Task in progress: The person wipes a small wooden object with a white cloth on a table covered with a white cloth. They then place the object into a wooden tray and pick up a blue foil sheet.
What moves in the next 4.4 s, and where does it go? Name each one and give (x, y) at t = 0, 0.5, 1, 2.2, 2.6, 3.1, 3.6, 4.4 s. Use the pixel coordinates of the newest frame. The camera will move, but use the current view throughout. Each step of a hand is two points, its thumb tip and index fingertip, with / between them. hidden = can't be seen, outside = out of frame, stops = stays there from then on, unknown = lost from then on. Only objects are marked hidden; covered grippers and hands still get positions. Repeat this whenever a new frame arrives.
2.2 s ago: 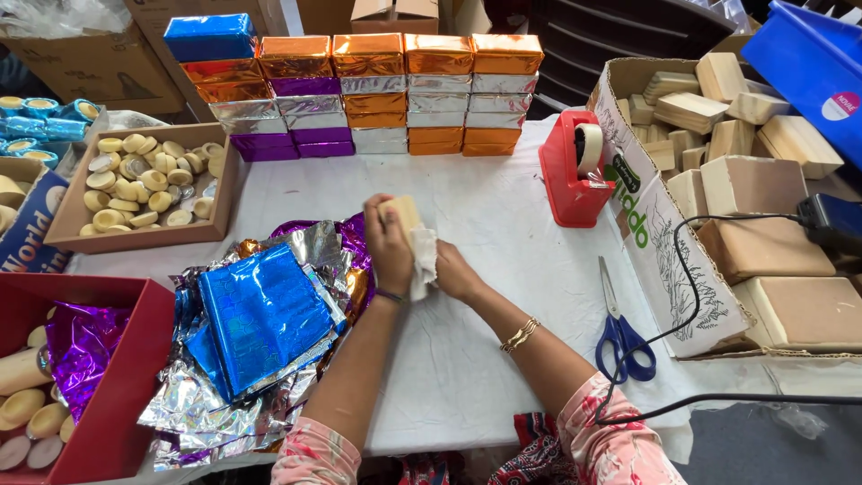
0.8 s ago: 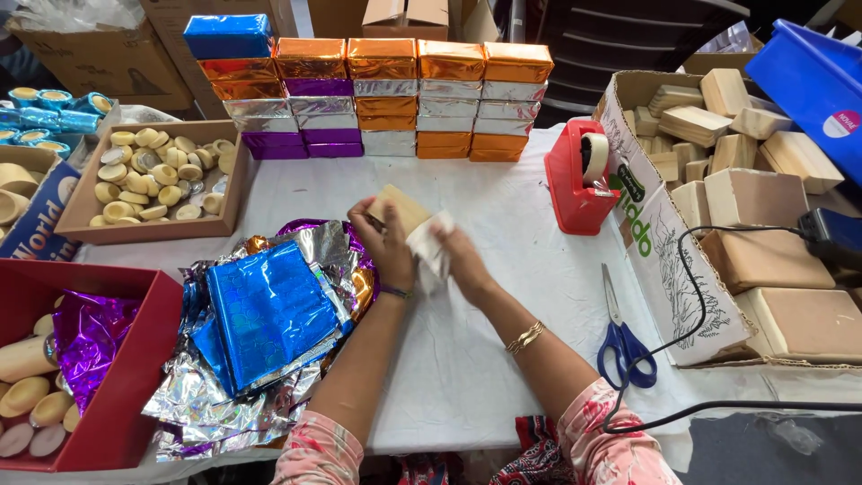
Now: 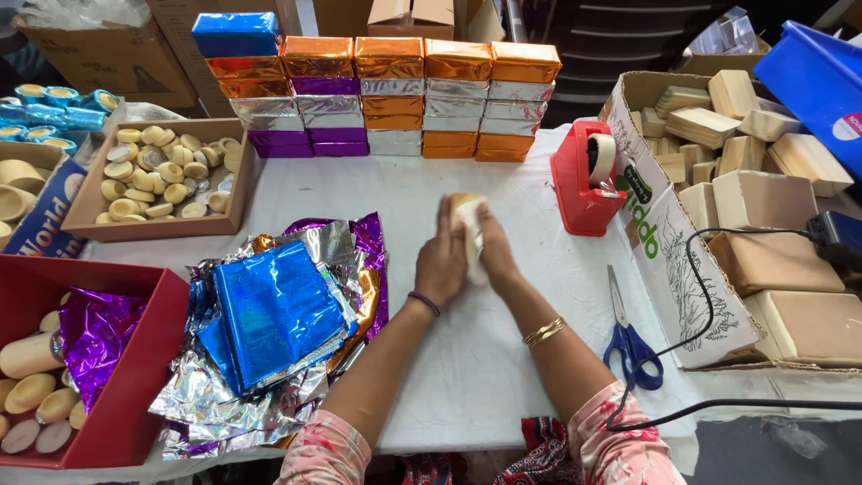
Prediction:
small rectangular wooden block: (466, 222) (450, 214) (434, 211) (466, 225) (450, 220) (430, 210) (451, 217) (456, 224)
small white wiping cloth: (473, 240) (457, 236) (451, 245) (484, 231) (462, 243) (442, 249) (475, 233) (463, 226)
left hand: (462, 225)/(442, 194) (441, 219)/(421, 190) (426, 213)/(408, 184) (463, 232)/(449, 196) (441, 224)/(426, 194) (421, 217)/(409, 200) (443, 216)/(427, 205) (448, 225)/(436, 197)
right hand: (483, 206)/(460, 211) (462, 213)/(442, 218) (442, 233)/(433, 220) (487, 216)/(466, 210) (459, 230)/(450, 223) (445, 230)/(437, 216) (488, 204)/(470, 198) (473, 210)/(453, 211)

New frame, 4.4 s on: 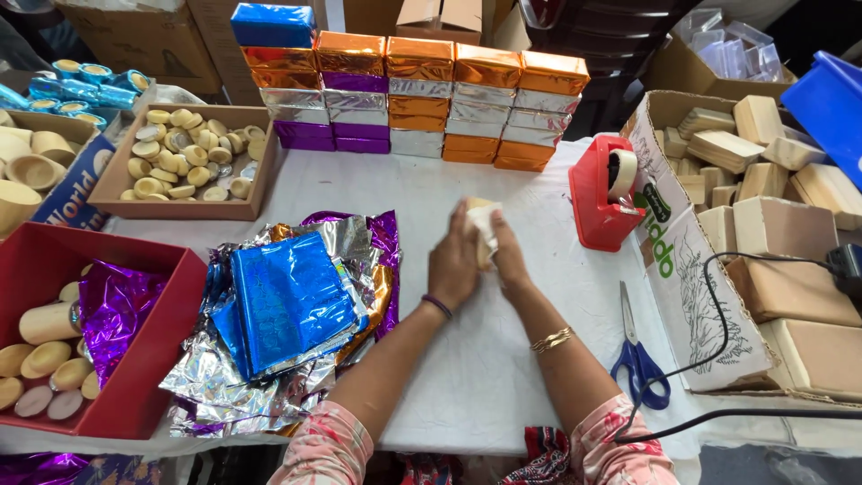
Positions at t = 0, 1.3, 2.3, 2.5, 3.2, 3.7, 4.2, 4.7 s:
small rectangular wooden block: (480, 226) (469, 236) (466, 236) (435, 221) (472, 248) (434, 223) (441, 222) (467, 211)
small white wiping cloth: (485, 229) (477, 239) (474, 237) (450, 260) (481, 230) (442, 254) (447, 252) (471, 238)
left hand: (473, 226)/(463, 198) (466, 225)/(455, 190) (462, 225)/(456, 208) (421, 208)/(423, 197) (468, 229)/(466, 214) (417, 209)/(419, 201) (428, 210)/(430, 200) (294, 151)/(325, 130)
right hand: (497, 214)/(475, 214) (492, 222)/(472, 219) (486, 216)/(466, 226) (450, 238)/(443, 243) (481, 221)/(466, 237) (443, 235)/(444, 253) (447, 235)/(449, 246) (479, 217)/(463, 235)

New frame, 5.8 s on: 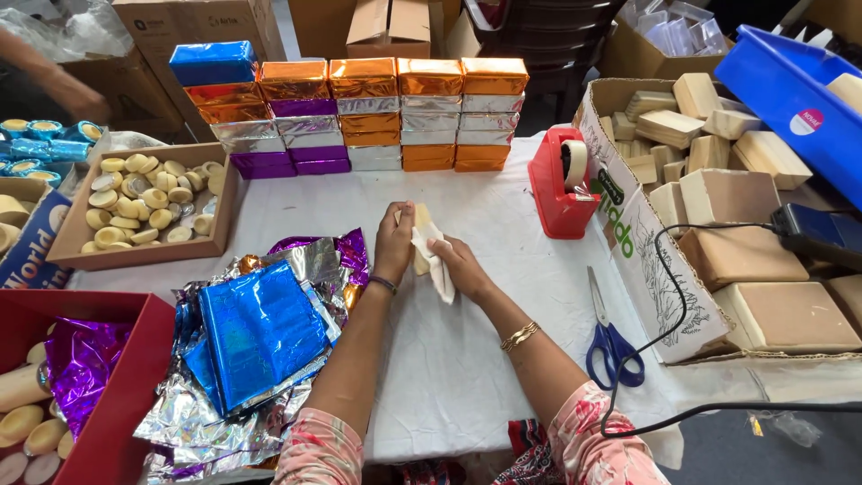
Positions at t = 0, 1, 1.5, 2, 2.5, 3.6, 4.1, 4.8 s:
left hand: (411, 205)/(408, 205) (398, 205)/(411, 203) (396, 205)/(405, 195) (393, 206)/(407, 204) (392, 206)/(400, 194) (393, 205)/(406, 197) (411, 209)/(418, 201) (395, 208)/(403, 197)

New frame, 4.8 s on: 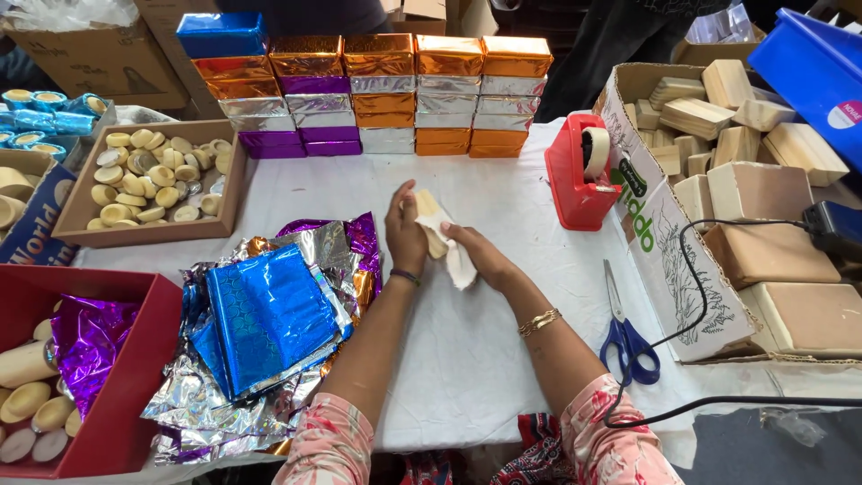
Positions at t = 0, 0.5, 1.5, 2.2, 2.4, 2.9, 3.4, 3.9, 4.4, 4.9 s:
small rectangular wooden block: (431, 222) (424, 217) (410, 214) (450, 198) (435, 205) (456, 218) (461, 222) (468, 232) (468, 231) (458, 225)
small white wiping cloth: (451, 251) (451, 255) (434, 254) (460, 219) (446, 227) (464, 209) (470, 208) (481, 213) (478, 217) (466, 229)
left hand: (408, 192)/(416, 182) (401, 192)/(410, 179) (383, 189)/(394, 181) (446, 205)/(428, 204) (426, 196)/(420, 179) (439, 197)/(442, 183) (444, 199)/(445, 188) (455, 207)/(456, 198) (450, 207)/(449, 196) (439, 202)/(442, 191)
right hand: (445, 225)/(435, 246) (442, 230)/(431, 246) (432, 231)/(427, 242) (460, 205)/(447, 211) (448, 215)/(440, 213) (467, 202)/(457, 213) (469, 202)/(455, 219) (481, 200)/(463, 210) (471, 208)/(458, 224) (461, 216)/(451, 233)

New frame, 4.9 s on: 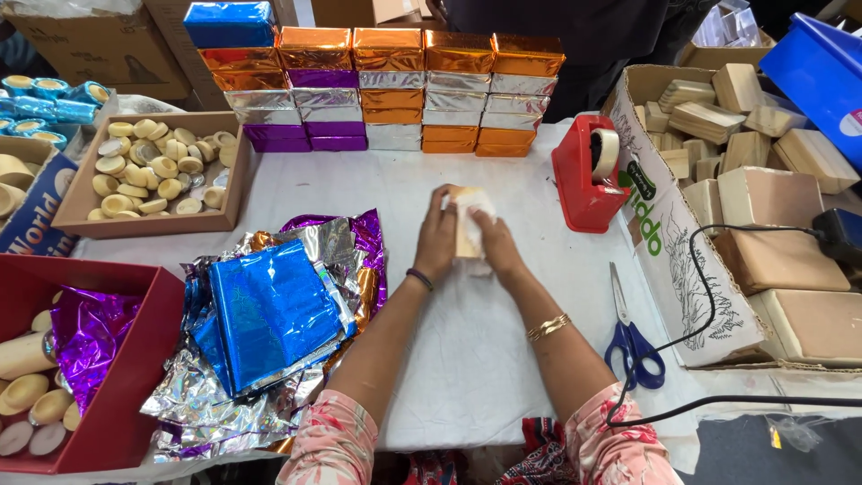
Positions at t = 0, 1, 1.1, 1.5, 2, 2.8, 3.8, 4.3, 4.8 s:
small rectangular wooden block: (467, 222) (456, 212) (471, 231) (451, 213) (456, 213) (478, 234) (452, 212) stops
small white wiping cloth: (475, 226) (465, 234) (484, 215) (462, 235) (465, 239) (496, 212) (459, 238) stops
left hand: (449, 198)/(452, 188) (437, 190)/(446, 179) (458, 203)/(466, 192) (435, 195)/(439, 186) (438, 191)/(443, 183) (471, 205)/(477, 196) (432, 192)/(438, 181) stops
right hand: (471, 213)/(459, 230) (462, 217)/(451, 233) (483, 206)/(467, 216) (460, 219)/(453, 228) (458, 223)/(451, 238) (499, 199)/(490, 211) (453, 217)/(445, 239) stops

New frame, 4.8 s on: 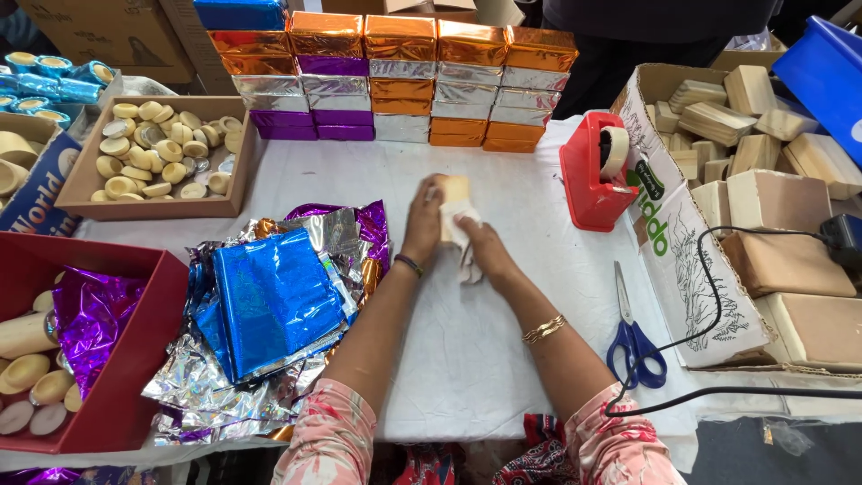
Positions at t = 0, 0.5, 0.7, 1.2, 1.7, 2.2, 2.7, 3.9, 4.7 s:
small rectangular wooden block: (455, 209) (462, 216) (487, 228) (485, 234) (476, 223) (463, 208) (455, 205) (445, 201) (475, 225)
small white wiping cloth: (465, 237) (473, 225) (505, 200) (500, 207) (487, 218) (472, 233) (484, 217) (462, 233) (488, 226)
left hand: (439, 188)/(445, 179) (452, 187)/(459, 180) (480, 200)/(486, 192) (474, 204)/(478, 195) (463, 193)/(468, 184) (445, 186)/(454, 175) (446, 189)/(431, 184) (438, 191)/(434, 175) (472, 205)/(471, 186)
right hand: (458, 220)/(452, 241) (469, 209)/(454, 227) (510, 189)/(488, 196) (499, 198)/(481, 206) (482, 206)/(466, 218) (465, 216)/(453, 238) (479, 207)/(468, 215) (468, 216)/(458, 216) (502, 214)/(490, 201)

